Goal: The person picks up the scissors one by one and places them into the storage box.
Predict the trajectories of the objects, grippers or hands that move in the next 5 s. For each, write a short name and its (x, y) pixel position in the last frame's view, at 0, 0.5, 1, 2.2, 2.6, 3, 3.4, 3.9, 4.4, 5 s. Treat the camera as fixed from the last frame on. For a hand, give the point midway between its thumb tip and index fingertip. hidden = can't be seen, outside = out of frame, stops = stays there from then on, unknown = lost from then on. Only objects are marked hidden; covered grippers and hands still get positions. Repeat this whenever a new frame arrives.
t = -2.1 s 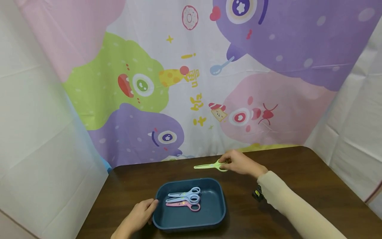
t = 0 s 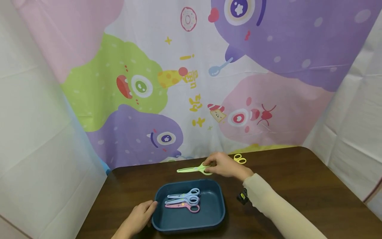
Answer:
light green scissors: (196, 169) (194, 170) (190, 172) (182, 188) (181, 190) (180, 189) (178, 191) (174, 208) stops
right hand: (201, 167) (199, 168) (196, 170) (188, 183) (186, 185) (184, 185) (183, 185) (182, 185) (184, 178) (190, 165)

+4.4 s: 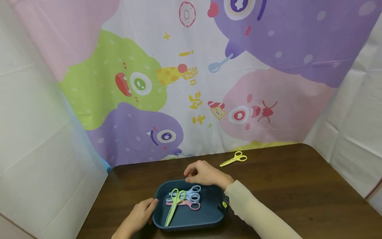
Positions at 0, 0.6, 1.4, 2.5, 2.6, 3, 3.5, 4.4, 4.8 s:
right hand: (184, 176) (190, 163) (211, 151) (231, 149) (231, 149) (234, 154) (234, 154) (233, 160) (233, 161)

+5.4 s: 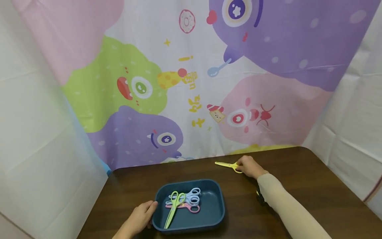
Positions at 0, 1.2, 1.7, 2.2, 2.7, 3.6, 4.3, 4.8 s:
yellow scissors: (231, 165) (223, 165) (223, 165) (218, 168) (215, 168) (205, 171) (193, 177) (187, 183)
right hand: (231, 165) (225, 164) (225, 164) (221, 167) (218, 167) (210, 170) (198, 174) (193, 180)

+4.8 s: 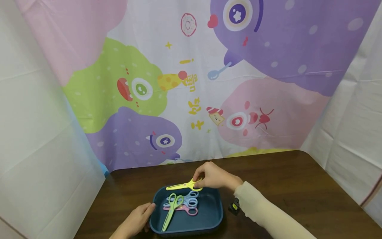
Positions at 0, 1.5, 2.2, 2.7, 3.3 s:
yellow scissors: (186, 185) (174, 195) (175, 197) (176, 197) (176, 202)
right hand: (192, 182) (180, 190) stops

